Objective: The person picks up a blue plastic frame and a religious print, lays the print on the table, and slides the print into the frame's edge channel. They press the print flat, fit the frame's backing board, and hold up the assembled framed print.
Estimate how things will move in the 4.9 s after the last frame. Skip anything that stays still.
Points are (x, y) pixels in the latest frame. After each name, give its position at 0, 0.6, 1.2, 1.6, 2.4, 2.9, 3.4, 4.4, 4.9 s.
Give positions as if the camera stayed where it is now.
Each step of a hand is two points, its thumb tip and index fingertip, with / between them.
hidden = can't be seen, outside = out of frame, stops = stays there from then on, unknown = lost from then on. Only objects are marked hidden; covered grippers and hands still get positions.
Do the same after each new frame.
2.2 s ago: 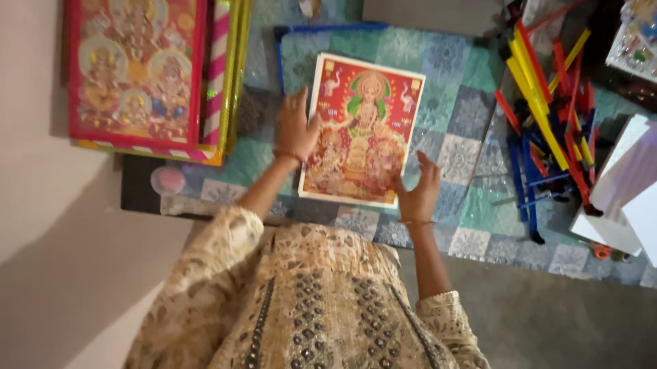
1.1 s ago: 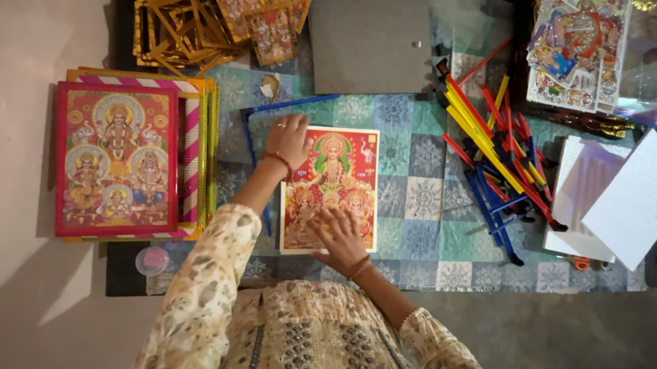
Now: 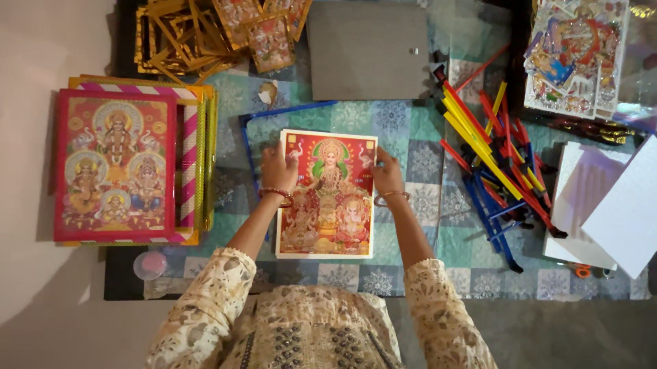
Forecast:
religious print with backing board: (326, 195) (329, 190) (331, 185) (329, 179) (329, 175) (330, 173) (329, 175) (326, 182) (325, 186)
left hand: (297, 149)/(283, 130) (298, 221)/(278, 195) (288, 253)/(276, 219) (287, 246)/(276, 216) (287, 237)/(277, 215) (284, 235)/(278, 218) (280, 236)/(276, 220) (300, 122)/(307, 108) (297, 130)/(302, 125)
right hand: (371, 161)/(376, 139) (372, 234)/(375, 213) (369, 255)/(377, 227) (368, 246)/(377, 220) (367, 242)/(375, 215) (367, 234)/(375, 214) (370, 231)/(376, 214) (324, 257)/(318, 234) (323, 256)/(310, 242)

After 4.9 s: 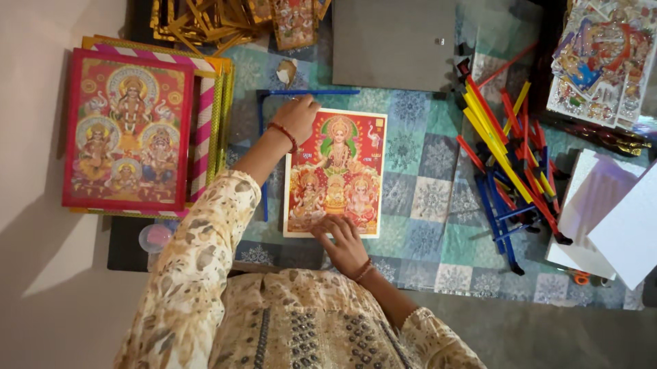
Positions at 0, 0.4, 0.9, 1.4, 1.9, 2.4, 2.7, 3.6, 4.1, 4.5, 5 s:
left hand: (312, 113)/(317, 109) (305, 121)/(310, 112) (299, 197)/(281, 178) (297, 203)/(283, 184) (297, 182)/(282, 165) (299, 124)/(291, 110) (304, 124)/(295, 114) (286, 208)/(263, 180) (294, 200)/(283, 173) (292, 186)/(279, 163) (273, 187)/(262, 166)
right hand: (327, 243)/(315, 228) (327, 240)/(316, 228) (375, 221)/(385, 204) (371, 221)/(383, 204) (378, 203)/(383, 184) (382, 138)/(386, 113) (382, 143)/(388, 117) (365, 229)/(382, 202) (372, 196)/(382, 186) (372, 184)/(371, 190) (372, 187)/(373, 178)

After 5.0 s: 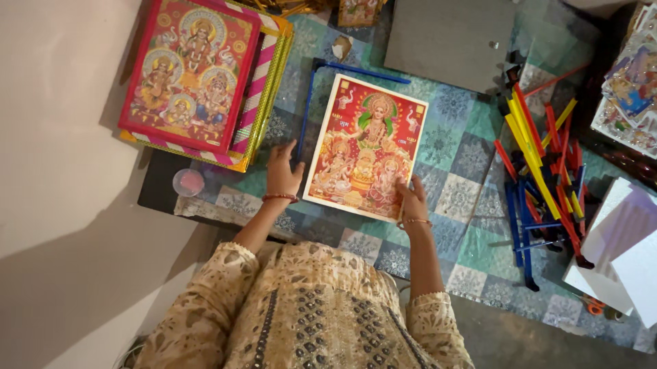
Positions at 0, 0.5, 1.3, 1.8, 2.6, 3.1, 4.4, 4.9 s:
blue L-shaped plastic frame: (346, 68) (351, 73) (356, 74) stops
left hand: (301, 162)/(295, 139) (296, 165)/(299, 145) (304, 165)/(301, 143) (298, 166)/(298, 148) (301, 166)/(300, 146) (301, 168)/(301, 148) (300, 176)/(298, 162) (301, 175)/(301, 162)

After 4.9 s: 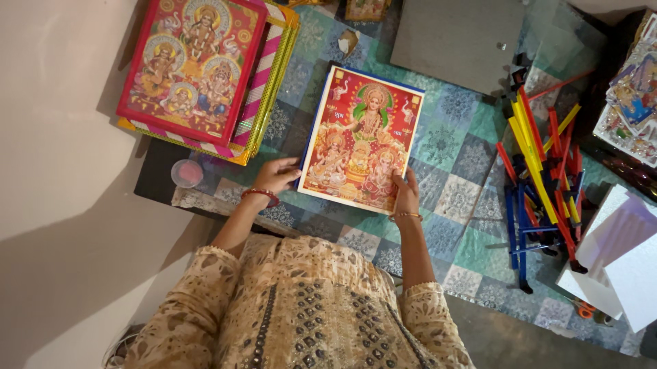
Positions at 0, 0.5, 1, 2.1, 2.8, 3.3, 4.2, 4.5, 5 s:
religious print with backing board: (362, 140) (363, 141) (362, 141) (361, 143) (359, 151) (357, 156) (357, 162) stops
blue L-shaped plastic frame: (361, 72) (361, 72) (362, 72) (362, 73) (356, 84) (353, 90) (354, 96) (354, 95) (369, 99)
left hand: (301, 170)/(301, 158) (300, 168)/(302, 157) (300, 170)/(302, 159) (303, 171)/(299, 156) (303, 174)/(301, 160) (317, 120)/(314, 100) (314, 100)/(324, 79) (318, 101)/(326, 78) (356, 107)/(370, 96)
right hand: (396, 171)/(396, 163) (384, 179)/(397, 164) (383, 179)/(395, 165) (395, 172)/(405, 159) (396, 180)/(410, 167) (415, 134)/(419, 124) (406, 141)/(415, 130) (379, 198)/(409, 162) (369, 230)/(386, 203)

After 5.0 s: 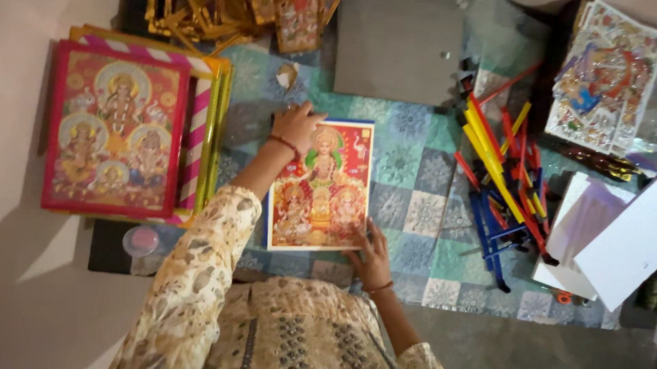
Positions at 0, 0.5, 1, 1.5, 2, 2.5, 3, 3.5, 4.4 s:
religious print with backing board: (320, 187) (317, 186) (321, 211) (362, 207) (357, 231) (343, 244) (361, 229) (374, 201) (365, 185)
blue L-shaped plastic frame: (323, 120) (319, 119) (325, 149) (361, 209) (366, 250) (361, 276) (366, 248) (374, 182) (309, 138)
left hand: (312, 130)/(324, 116) (311, 129)/(316, 115) (317, 155)/(316, 146) (348, 209)/(353, 194) (340, 250)/(357, 237) (341, 275)/(348, 262) (355, 260)/(358, 237) (351, 195)/(356, 176) (297, 174)/(302, 157)
right hand: (344, 252)/(356, 224) (347, 249)/(362, 222) (360, 234)/(375, 206) (389, 210)/(397, 204) (387, 239)/(399, 230) (395, 271)/(399, 255) (395, 248)/(404, 238) (403, 223)/(411, 213) (411, 206)/(418, 200)

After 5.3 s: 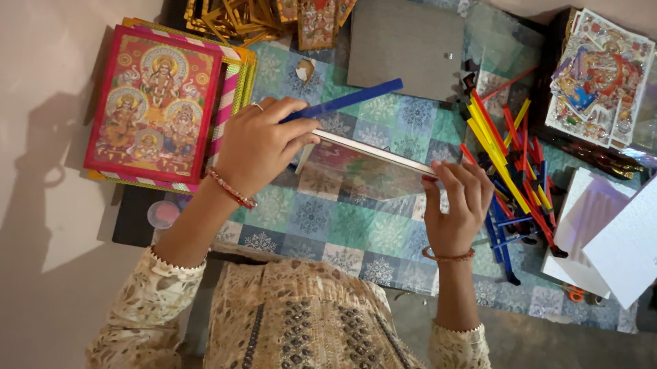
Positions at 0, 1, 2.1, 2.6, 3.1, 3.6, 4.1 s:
blue L-shaped plastic frame: (326, 107) (333, 109) (387, 121) (356, 131) (361, 127) (368, 128) (368, 122)
left hand: (315, 141)/(313, 129) (313, 142)/(316, 128) (370, 108)/(384, 36) (334, 103)/(343, 81) (316, 119)/(326, 107) (313, 124)/(321, 114) (312, 115)/(322, 105)
right hand: (427, 178)/(436, 161) (371, 154)/(372, 142) (369, 153)/(374, 119) (368, 151)/(365, 127) (369, 151)/(370, 137) (367, 146)/(374, 138) (373, 149)/(366, 129)

